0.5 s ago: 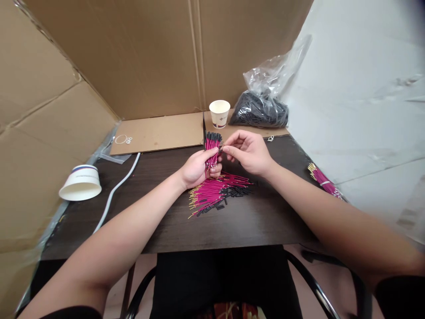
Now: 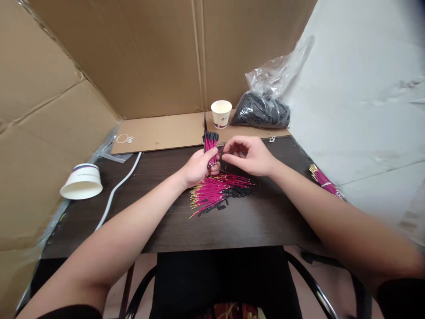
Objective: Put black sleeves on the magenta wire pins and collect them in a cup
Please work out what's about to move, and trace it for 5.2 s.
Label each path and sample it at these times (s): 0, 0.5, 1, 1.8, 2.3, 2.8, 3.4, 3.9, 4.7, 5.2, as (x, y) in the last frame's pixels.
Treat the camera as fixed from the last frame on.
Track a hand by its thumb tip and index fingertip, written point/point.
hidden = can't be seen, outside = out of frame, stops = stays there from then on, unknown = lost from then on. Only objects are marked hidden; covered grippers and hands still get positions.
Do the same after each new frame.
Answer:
bundle of magenta wires with black sleeves: (211, 149) (220, 148) (220, 149) (213, 147) (216, 148) (216, 149) (203, 144) (214, 147) (218, 149) (219, 151)
left hand: (222, 146)/(217, 157) (227, 159)/(228, 155) (230, 157)/(227, 158) (228, 148)/(221, 156) (231, 151)/(221, 159) (230, 155)/(223, 155) (214, 141)/(224, 139) (225, 147)/(230, 144) (235, 149)/(237, 160) (233, 148)/(240, 141)
right hand: (220, 159)/(226, 155) (217, 159)/(220, 162) (224, 143)/(228, 149) (218, 147)/(220, 156) (221, 145)/(221, 149) (221, 148)/(217, 155) (210, 164)/(218, 150) (212, 164)/(209, 162) (213, 167)/(207, 160) (213, 167)/(211, 156)

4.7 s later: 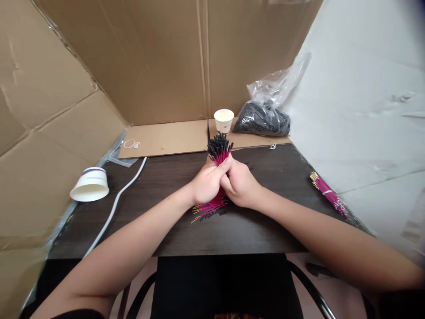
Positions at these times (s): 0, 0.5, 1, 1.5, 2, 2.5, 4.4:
bundle of magenta wires with black sleeves: (220, 155) (222, 157) (221, 157) (220, 155) (217, 154) (209, 156) (216, 154)
left hand: (236, 156)/(239, 166) (235, 155)/(242, 149) (236, 157)/(243, 161) (232, 155)/(237, 160) (227, 153)/(233, 160) (218, 149)/(219, 159) (222, 159)/(216, 158)
right hand: (215, 173)/(210, 165) (216, 173)/(214, 162) (215, 173)/(211, 160) (217, 170)/(216, 170) (214, 171)/(218, 175) (217, 175)/(224, 172) (229, 162)/(232, 156)

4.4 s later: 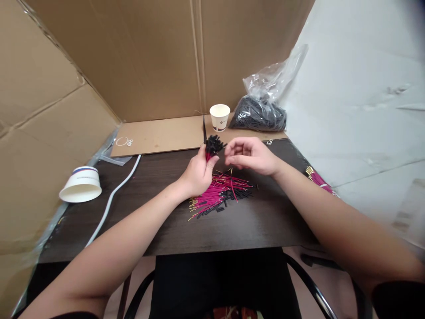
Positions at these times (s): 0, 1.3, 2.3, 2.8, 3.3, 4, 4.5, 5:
bundle of magenta wires with black sleeves: (212, 151) (223, 163) (215, 159) (210, 159) (205, 161) (207, 155) (206, 162) (211, 168)
small white paper cup: (220, 117) (220, 117) (218, 140) (218, 157) (214, 160) (219, 150) (211, 159) (213, 166)
left hand: (219, 155)/(213, 155) (207, 167)/(216, 166) (203, 166)/(208, 163) (199, 166)/(205, 159) (205, 167)/(211, 160) (202, 147)/(202, 144) (199, 141)/(203, 138) (201, 144)/(208, 136)
right hand: (225, 159)/(229, 153) (228, 146)/(224, 109) (228, 145)/(230, 142) (229, 165)/(225, 152) (224, 170)/(208, 153) (226, 164)/(219, 146) (221, 173)/(213, 154) (216, 179)/(212, 154)

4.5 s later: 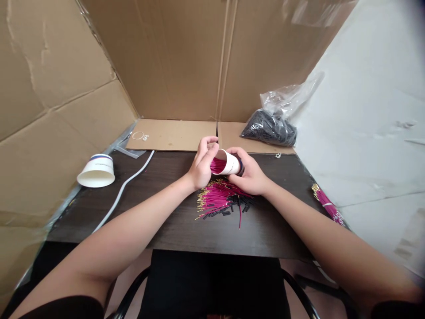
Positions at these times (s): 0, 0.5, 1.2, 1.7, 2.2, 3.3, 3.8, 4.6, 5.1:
bundle of magenta wires with black sleeves: (217, 165) (222, 171) (229, 166) (215, 152) (198, 141) (202, 147) stops
small white paper cup: (226, 163) (232, 168) (234, 162) (215, 147) (199, 137) stops
single magenta wire with pin: hidden hidden hidden hidden hidden hidden (224, 171) (235, 160) (232, 165)
left hand: (215, 144)/(217, 142) (219, 148)/(224, 141) (220, 175)/(234, 149) (218, 157)/(215, 138) (195, 149)/(201, 127) (199, 156)/(202, 129) (200, 155)/(202, 127) (222, 169)/(214, 177) (239, 196)/(242, 194)
right hand: (230, 178)/(225, 158) (226, 183)/(226, 158) (228, 174)/(227, 153) (231, 167)/(228, 147) (231, 173)/(223, 162) (235, 179)/(232, 181) (235, 170)/(234, 173) (242, 159)/(245, 156) (238, 165)/(236, 165)

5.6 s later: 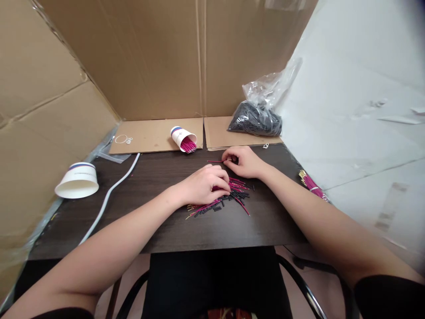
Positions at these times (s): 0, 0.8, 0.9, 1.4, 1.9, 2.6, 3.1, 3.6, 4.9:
single magenta wire with pin: (216, 161) hidden hidden hidden (223, 148) (223, 149) (219, 151) (219, 154) (218, 154)
single magenta wire with pin: (240, 205) (217, 167) (216, 162) (217, 163) (220, 160) stops
left hand: (230, 193)/(230, 196) (209, 162)/(208, 165) (203, 154)/(202, 158) (207, 159)/(206, 163) (224, 173)/(222, 169) (232, 185)/(233, 189) (209, 154)/(209, 154) (210, 155)/(210, 155) (209, 162)/(209, 154)
right hand: (227, 163)/(224, 163) (223, 172)/(227, 176) (230, 171)/(233, 174) (225, 155)/(222, 161) (226, 150)/(228, 153) (227, 149)/(229, 153) (225, 154)/(227, 157) (226, 154)/(227, 157) (223, 154)/(224, 157)

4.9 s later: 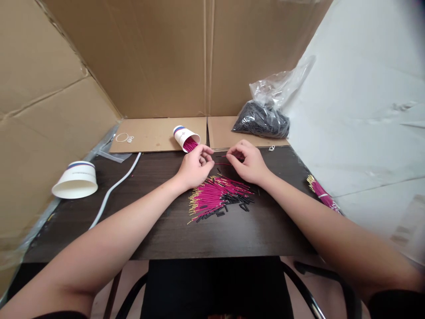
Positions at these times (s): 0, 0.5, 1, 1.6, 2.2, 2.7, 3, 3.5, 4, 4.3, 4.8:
left hand: (212, 164)/(212, 156) (213, 163)/(213, 157) (216, 160)/(216, 162) (222, 176)/(222, 176) (228, 200)/(230, 200) (226, 166)/(224, 166) (219, 161)/(219, 156) (220, 162)/(221, 157) (220, 164)/(223, 161) stops

